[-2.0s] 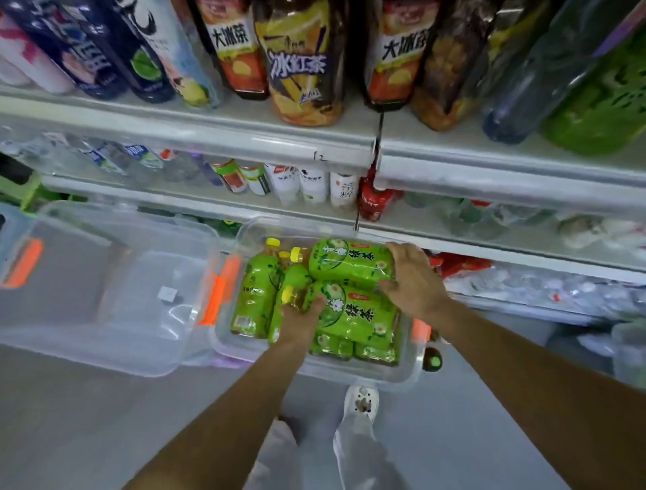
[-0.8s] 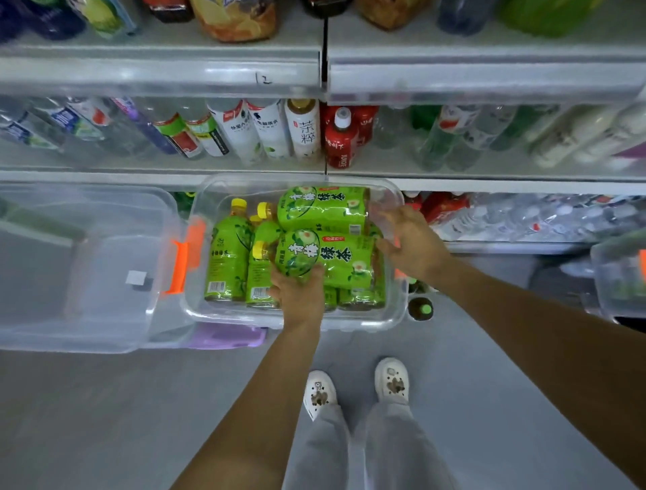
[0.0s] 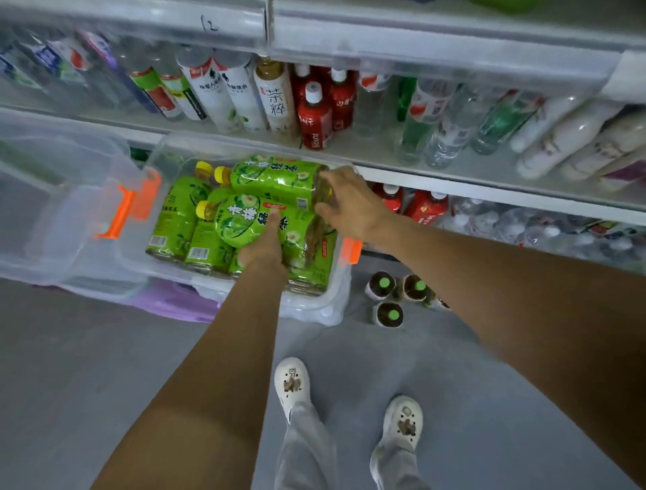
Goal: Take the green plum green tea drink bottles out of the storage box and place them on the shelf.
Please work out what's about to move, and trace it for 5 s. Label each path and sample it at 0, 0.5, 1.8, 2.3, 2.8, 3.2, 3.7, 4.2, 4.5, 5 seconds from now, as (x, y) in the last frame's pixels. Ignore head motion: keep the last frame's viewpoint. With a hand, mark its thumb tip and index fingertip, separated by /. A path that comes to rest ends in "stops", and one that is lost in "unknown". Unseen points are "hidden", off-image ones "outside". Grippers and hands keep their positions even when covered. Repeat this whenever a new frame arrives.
green plum tea bottle with yellow cap: (264, 225) (240, 232) (50, 90) hidden hidden hidden hidden hidden hidden hidden
green plum tea bottle with yellow cap: (275, 180) (273, 191) (196, 22) hidden hidden hidden hidden hidden hidden hidden
left hand: (276, 206)/(262, 245) (253, 226)/(240, 240) outside/(85, 72) unknown
right hand: (317, 205)/(322, 174) (274, 165)/(303, 171) (144, 25)/(233, 80) unknown

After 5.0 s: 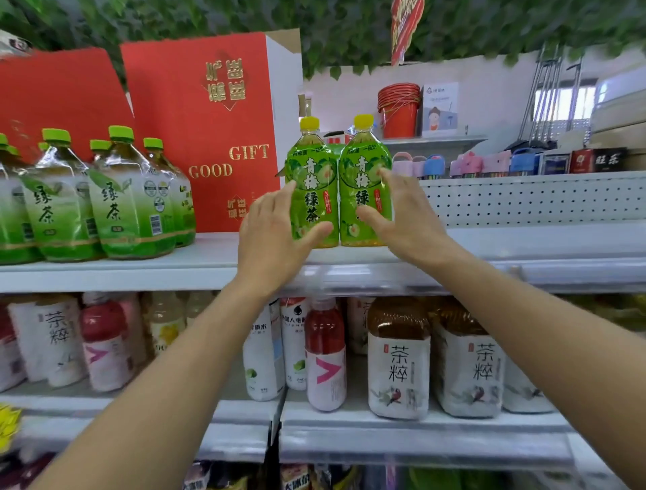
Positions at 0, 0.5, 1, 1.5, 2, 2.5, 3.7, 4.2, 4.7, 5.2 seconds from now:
left hand: (331, 221)/(292, 178) (341, 472)/(312, 396) outside outside outside outside outside outside outside (633, 433)/(528, 399)
right hand: (358, 206)/(377, 170) (390, 465)/(399, 409) outside outside outside outside outside outside outside outside

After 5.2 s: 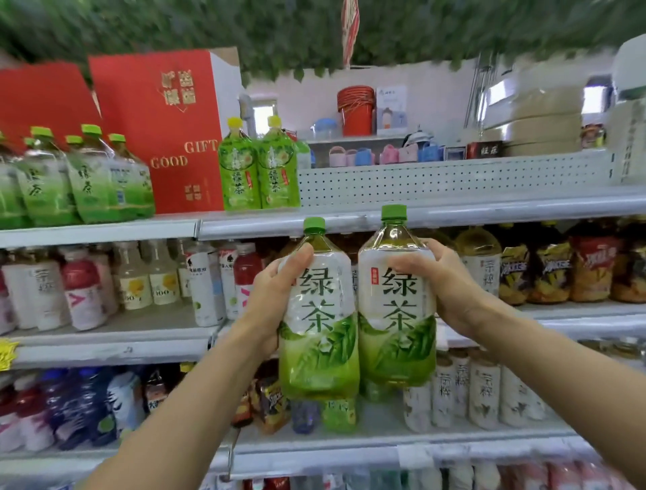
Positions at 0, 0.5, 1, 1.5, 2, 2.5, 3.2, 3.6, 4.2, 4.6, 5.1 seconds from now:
white-label green tea bottle with dark green cap: (397, 303) (362, 146) (330, 162) (326, 168) (325, 167) (324, 165) (322, 166) (324, 175) stops
white-label green tea bottle with dark green cap: (319, 315) (298, 219) (290, 207) (291, 209) (329, 130) (371, 153) (363, 163) (364, 173) stops
left hand: (320, 251)/(321, 267) (286, 164)/(298, 182) (281, 155)/(290, 173) (284, 158)/(291, 175) (330, 91)/(300, 98) (344, 191)/(300, 147) (340, 191)/(300, 147) (346, 183)/(315, 152) (408, 363)/(390, 330) outside/(523, 447) outside
right hand: (392, 267)/(394, 247) (353, 115)/(359, 115) (319, 138)/(326, 137) (315, 146)/(325, 149) (322, 165)/(327, 140) (361, 168)/(374, 154) (355, 180)/(356, 169) (357, 179)/(376, 147) (439, 376)/(445, 348) (626, 479)/(618, 447) outside

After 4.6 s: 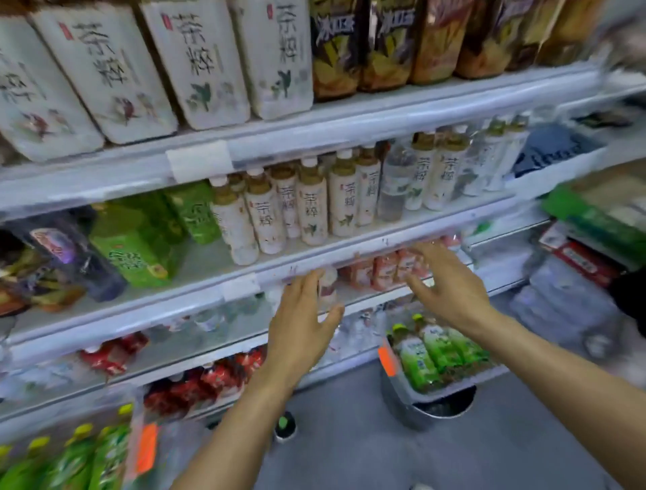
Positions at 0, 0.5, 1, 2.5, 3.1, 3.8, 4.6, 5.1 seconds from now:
low-sugar green tea bottle with lime cap: (415, 359) (415, 359) (415, 352) (377, 359) (256, 422) outside hidden hidden
low-sugar green tea bottle with lime cap: (440, 346) (440, 346) (436, 338) (415, 336) (317, 410) outside hidden hidden
left hand: (340, 303)/(322, 268) (427, 364)/(405, 352) (434, 355)/(404, 332) (375, 366)/(356, 342) (251, 401)/(254, 391) outside unknown
right hand: (407, 274)/(411, 246) (469, 349)/(469, 335) (436, 349)/(450, 339) (410, 344)/(421, 334) (316, 410)/(312, 405) outside unknown

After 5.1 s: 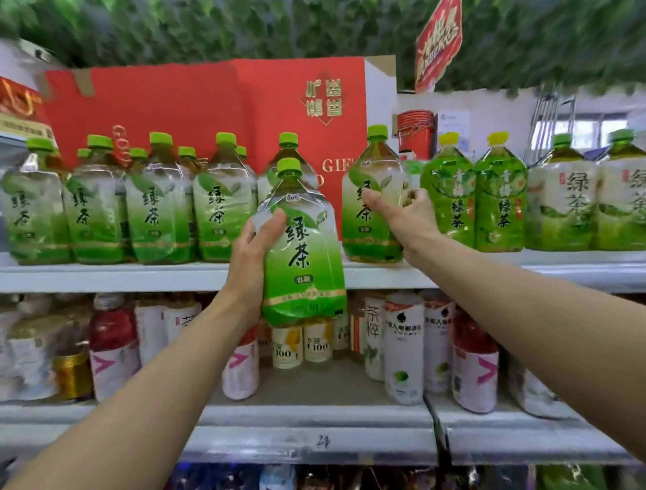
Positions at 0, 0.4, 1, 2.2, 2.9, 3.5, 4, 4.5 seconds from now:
low-sugar green tea bottle with lime cap: (299, 248) (294, 243) (296, 244) (382, 198) (348, 201) stops
low-sugar green tea bottle with lime cap: (374, 199) (358, 202) (342, 203) (337, 200) hidden hidden hidden hidden
left hand: (288, 215)/(279, 217) (270, 213)/(301, 219) (278, 211)/(297, 221) (315, 232)/(285, 178) (312, 231)/(293, 186) stops
right hand: (361, 190)/(397, 189) (350, 197)/(369, 196) (337, 201)/(345, 205) (363, 214)/(392, 202) (332, 220)/(368, 203) (385, 228)/(382, 234) (425, 237)/(417, 230) (436, 234)/(426, 231)

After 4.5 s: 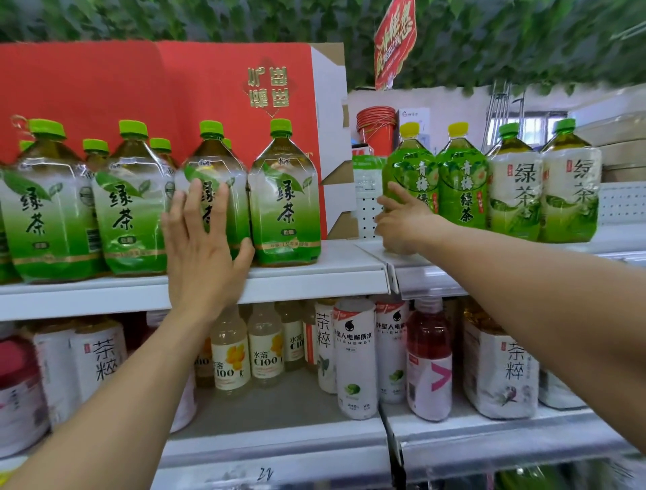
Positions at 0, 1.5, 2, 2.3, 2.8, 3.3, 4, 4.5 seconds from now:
left hand: (244, 238)/(216, 185) outside outside outside outside outside outside outside
right hand: (387, 232)/(379, 229) outside outside outside outside outside outside outside

